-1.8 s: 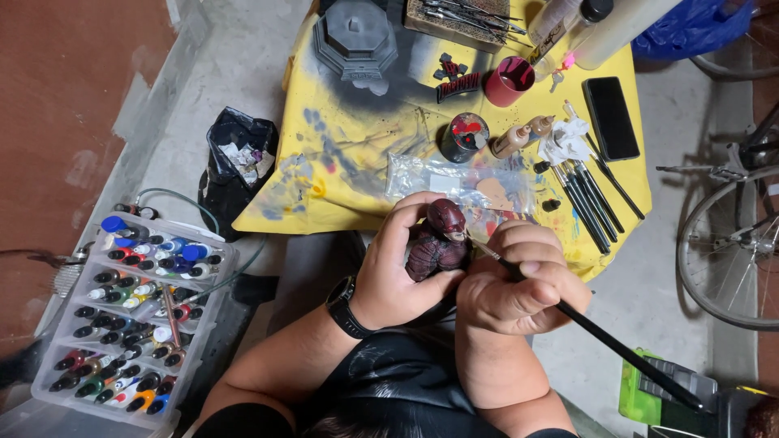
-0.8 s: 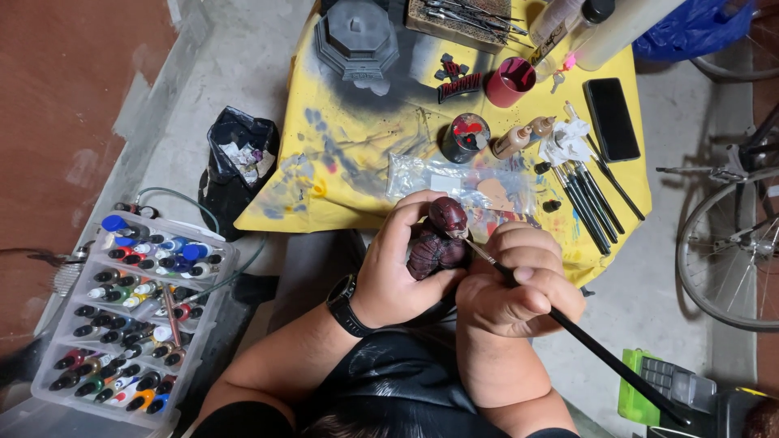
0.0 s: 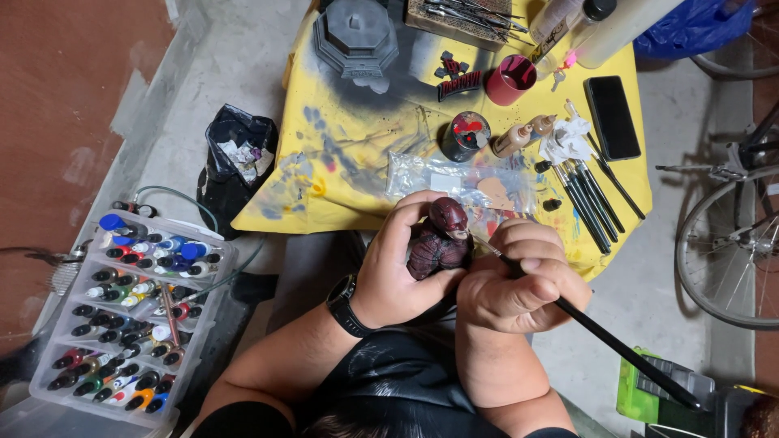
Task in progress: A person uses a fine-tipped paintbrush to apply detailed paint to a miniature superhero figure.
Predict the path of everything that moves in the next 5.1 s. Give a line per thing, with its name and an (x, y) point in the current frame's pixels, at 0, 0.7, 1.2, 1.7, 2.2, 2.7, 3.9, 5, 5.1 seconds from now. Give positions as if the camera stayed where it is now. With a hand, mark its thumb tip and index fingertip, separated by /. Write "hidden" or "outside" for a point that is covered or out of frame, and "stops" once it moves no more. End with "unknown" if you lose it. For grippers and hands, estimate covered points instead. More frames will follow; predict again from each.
dark red superhero figure: (438, 245) (407, 245) (408, 255) (399, 258) (405, 260) (405, 261) (413, 261) stops
black fine-tipped paintbrush: (584, 321) (633, 258) (631, 212) (601, 163) (610, 164) (622, 165) (654, 270) (620, 286) (620, 287)
left hand: (463, 260)/(444, 206) (426, 256)/(402, 200) (425, 268)/(410, 210) (415, 269)/(401, 211) (404, 274)/(408, 212) (407, 272)/(411, 211) (422, 274)/(420, 221) stops
right hand: (558, 300)/(529, 272) (616, 224)/(589, 217) (615, 197)/(609, 194) (588, 159)/(586, 158) (593, 158)/(590, 159) (601, 159)/(597, 162) (628, 237)/(643, 240) (594, 264)/(607, 260) (591, 264)/(605, 261)

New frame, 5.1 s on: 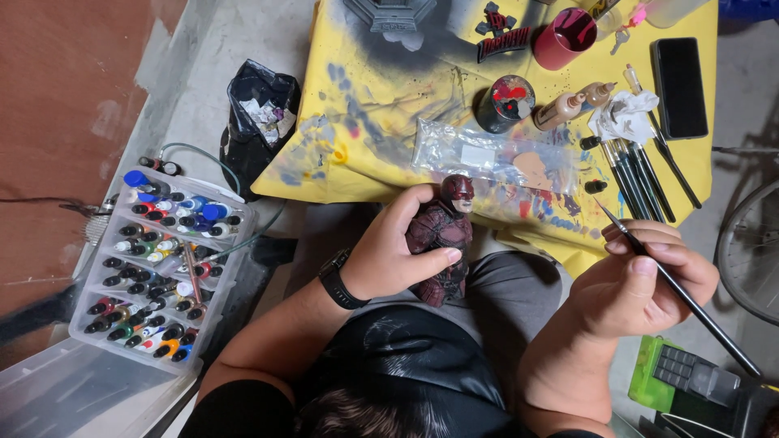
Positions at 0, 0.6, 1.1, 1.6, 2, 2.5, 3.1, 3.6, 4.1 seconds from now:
dark red superhero figure: (441, 238) (446, 242) (447, 242) (450, 251) (451, 255) (449, 256) (441, 246) (347, 95) (347, 75)
black fine-tipped paintbrush: (678, 287) (670, 286) (667, 284) (664, 287) (661, 287) (656, 286) (621, 284) (523, 293) (492, 302)
left hand: (455, 252)/(450, 198) (453, 250)/(454, 208) (451, 245)/(452, 211) (452, 264)/(461, 217) (451, 268)/(460, 227) (450, 270)/(457, 227) (443, 260)/(454, 199) (349, 109)/(329, 25) (349, 84)/(337, 23)
right hand: (647, 259)/(662, 256) (639, 255)/(654, 256) (637, 257)/(648, 255) (633, 260)/(646, 258) (631, 259)/(642, 256) (627, 260)/(639, 258) (597, 256)/(595, 244) (504, 277)/(495, 267) (476, 289)/(471, 281)

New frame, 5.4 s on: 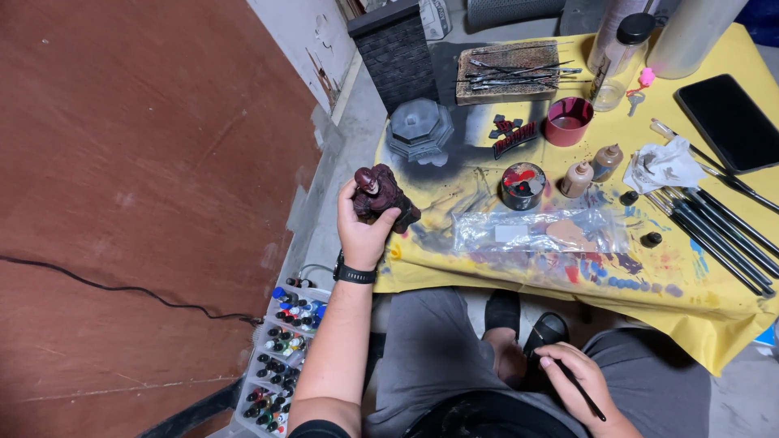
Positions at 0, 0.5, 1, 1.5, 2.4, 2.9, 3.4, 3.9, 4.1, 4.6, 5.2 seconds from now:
dark red superhero figure: (385, 201) (403, 199) (408, 200) (407, 207) (405, 207) (405, 211) (408, 217) stops
black fine-tipped paintbrush: (568, 377) (564, 363) (568, 356) (568, 350) stops
left hand: (396, 207)/(362, 179) (394, 205)/(372, 173) (393, 200)/(384, 169) (393, 208)/(389, 175) (386, 201)/(392, 172) (385, 207)/(395, 176) (389, 214)/(399, 180) stops
right hand: (544, 359)/(536, 354) (543, 350)/(535, 346) (546, 344)/(540, 339) (546, 338)/(539, 335) stops

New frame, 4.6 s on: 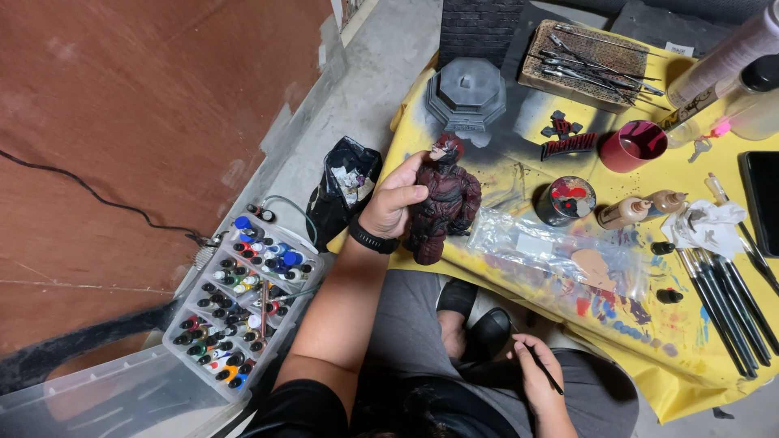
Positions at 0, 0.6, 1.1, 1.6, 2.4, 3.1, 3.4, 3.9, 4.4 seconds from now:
left hand: (426, 192)/(444, 153) (430, 193)/(446, 155) (435, 188)/(449, 151) (437, 189)/(446, 152) (438, 188)/(446, 153) (438, 188)/(446, 154) (438, 189)/(446, 154) (437, 190)/(443, 152) (440, 211)/(429, 163)

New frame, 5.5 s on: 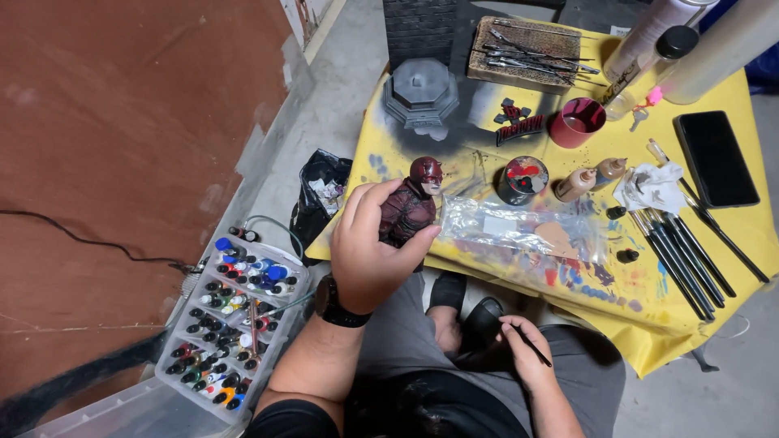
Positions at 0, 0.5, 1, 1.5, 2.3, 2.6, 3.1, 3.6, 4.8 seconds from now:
left hand: (433, 224)/(400, 186) (432, 222)/(395, 185) (432, 228)/(398, 187) (433, 225)/(397, 185) (431, 224)/(397, 186) (431, 224)/(395, 187) (426, 222)/(391, 184) (419, 225)/(388, 187) (412, 236)/(399, 200)

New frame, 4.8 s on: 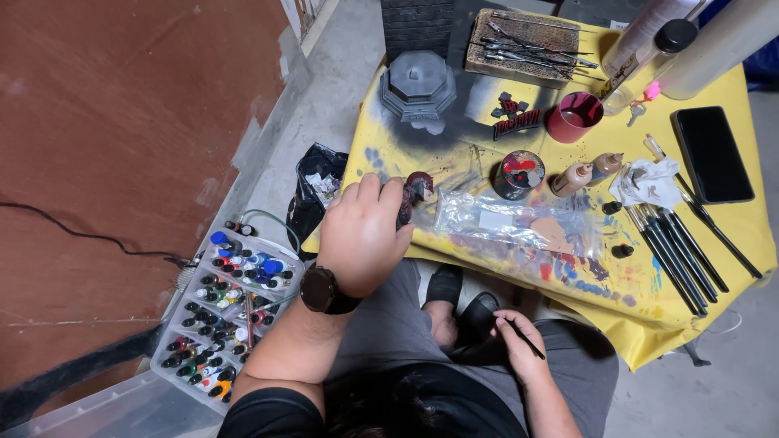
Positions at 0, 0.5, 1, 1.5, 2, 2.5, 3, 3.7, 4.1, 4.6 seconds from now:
dark red superhero figure: (408, 202) (409, 122) (437, 98) (411, 30) (415, 31) (413, 30) (418, 24) stops
black fine-tipped paintbrush: (519, 331) (519, 332) (518, 330) (518, 329) (518, 328) (517, 330) (518, 328) (511, 345) (521, 355) (514, 342)
left hand: (408, 229)/(395, 193) (420, 135)/(400, 83) (443, 105)/(424, 56) (412, 38)/outside (413, 44)/outside (406, 39)/outside (400, 46)/(374, 2) (371, 296)/(371, 293) (372, 308)/(360, 307) (369, 298)/(344, 307)
right hand: (500, 320)/(493, 316) (500, 319)/(494, 315) (501, 319)/(493, 316) (499, 318)/(492, 314) (500, 318)/(492, 314) (499, 318)/(491, 316) (499, 317)/(493, 315) (491, 337)/(486, 333) (502, 342)/(496, 333) (495, 332)/(492, 327)

